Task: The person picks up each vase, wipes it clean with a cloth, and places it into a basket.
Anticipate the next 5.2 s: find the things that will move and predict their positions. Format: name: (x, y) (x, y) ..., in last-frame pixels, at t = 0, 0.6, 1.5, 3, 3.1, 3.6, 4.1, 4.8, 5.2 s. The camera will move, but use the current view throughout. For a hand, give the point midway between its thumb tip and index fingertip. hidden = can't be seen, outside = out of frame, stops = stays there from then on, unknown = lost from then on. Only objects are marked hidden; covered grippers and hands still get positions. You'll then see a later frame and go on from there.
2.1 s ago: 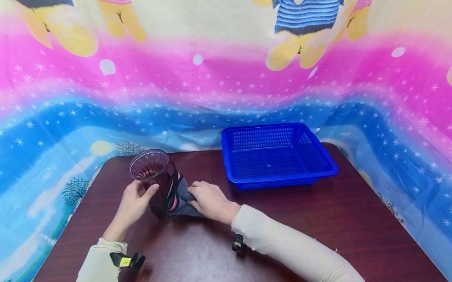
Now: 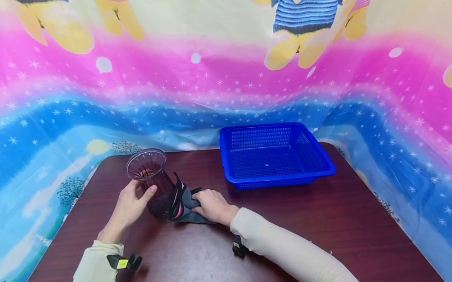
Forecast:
dark grey and pink cloth: (184, 203) (184, 203) (184, 204) (183, 204) (183, 204) (183, 204) (183, 203) (178, 195) (174, 190)
right hand: (194, 209) (194, 209) (194, 209) (195, 211) (195, 211) (195, 211) (193, 210) (188, 199) (183, 191)

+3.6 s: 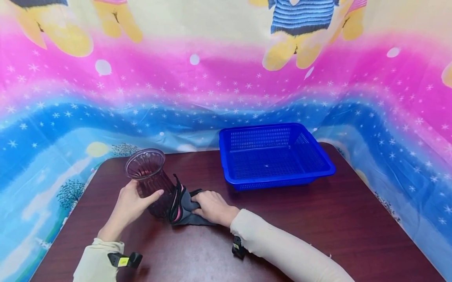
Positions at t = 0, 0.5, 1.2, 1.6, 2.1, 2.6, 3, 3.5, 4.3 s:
dark grey and pink cloth: (183, 205) (182, 205) (178, 196) (173, 191) (172, 189) (175, 193) (178, 198) (181, 200) (182, 201)
right hand: (194, 212) (193, 211) (188, 201) (183, 192) (181, 191) (185, 198) (188, 204) (190, 207) (190, 207)

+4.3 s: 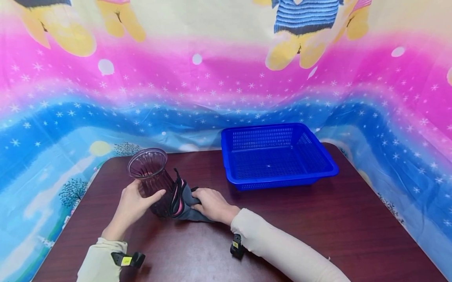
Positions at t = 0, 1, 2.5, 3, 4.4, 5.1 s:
dark grey and pink cloth: (184, 201) (176, 192) (180, 196) (182, 201) (180, 198) (174, 191)
right hand: (192, 207) (185, 194) (189, 202) (190, 207) (188, 201) (183, 193)

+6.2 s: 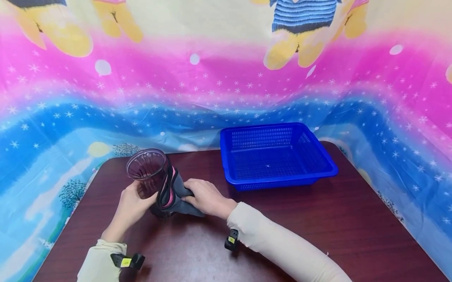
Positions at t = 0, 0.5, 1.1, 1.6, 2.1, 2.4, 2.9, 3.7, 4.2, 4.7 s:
dark grey and pink cloth: (174, 191) (180, 198) (183, 202) (183, 202) (183, 202) (181, 200) (176, 195) (170, 187) (170, 187) (175, 194)
right hand: (182, 197) (188, 204) (191, 208) (191, 209) (191, 209) (190, 206) (187, 201) (179, 192) (179, 192) (184, 198)

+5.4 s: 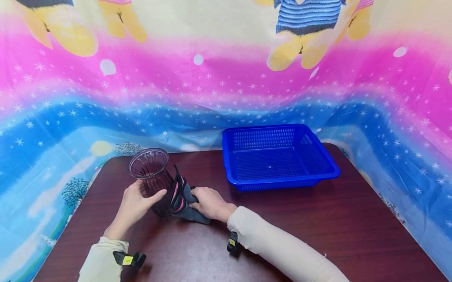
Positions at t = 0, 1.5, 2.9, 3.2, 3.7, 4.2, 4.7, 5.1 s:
dark grey and pink cloth: (183, 201) (182, 200) (171, 186) (171, 186) (176, 192) (182, 200) stops
right hand: (191, 205) (191, 207) (181, 190) (181, 190) (184, 197) (190, 206) stops

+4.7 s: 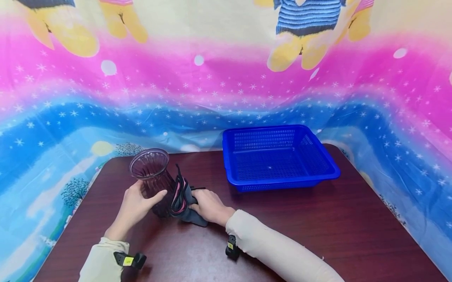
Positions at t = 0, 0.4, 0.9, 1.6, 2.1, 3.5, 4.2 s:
dark grey and pink cloth: (184, 201) (183, 201) (181, 199) (175, 193) (172, 187) (181, 199) (184, 201)
right hand: (190, 207) (190, 207) (189, 204) (185, 196) (180, 190) (190, 204) (191, 206)

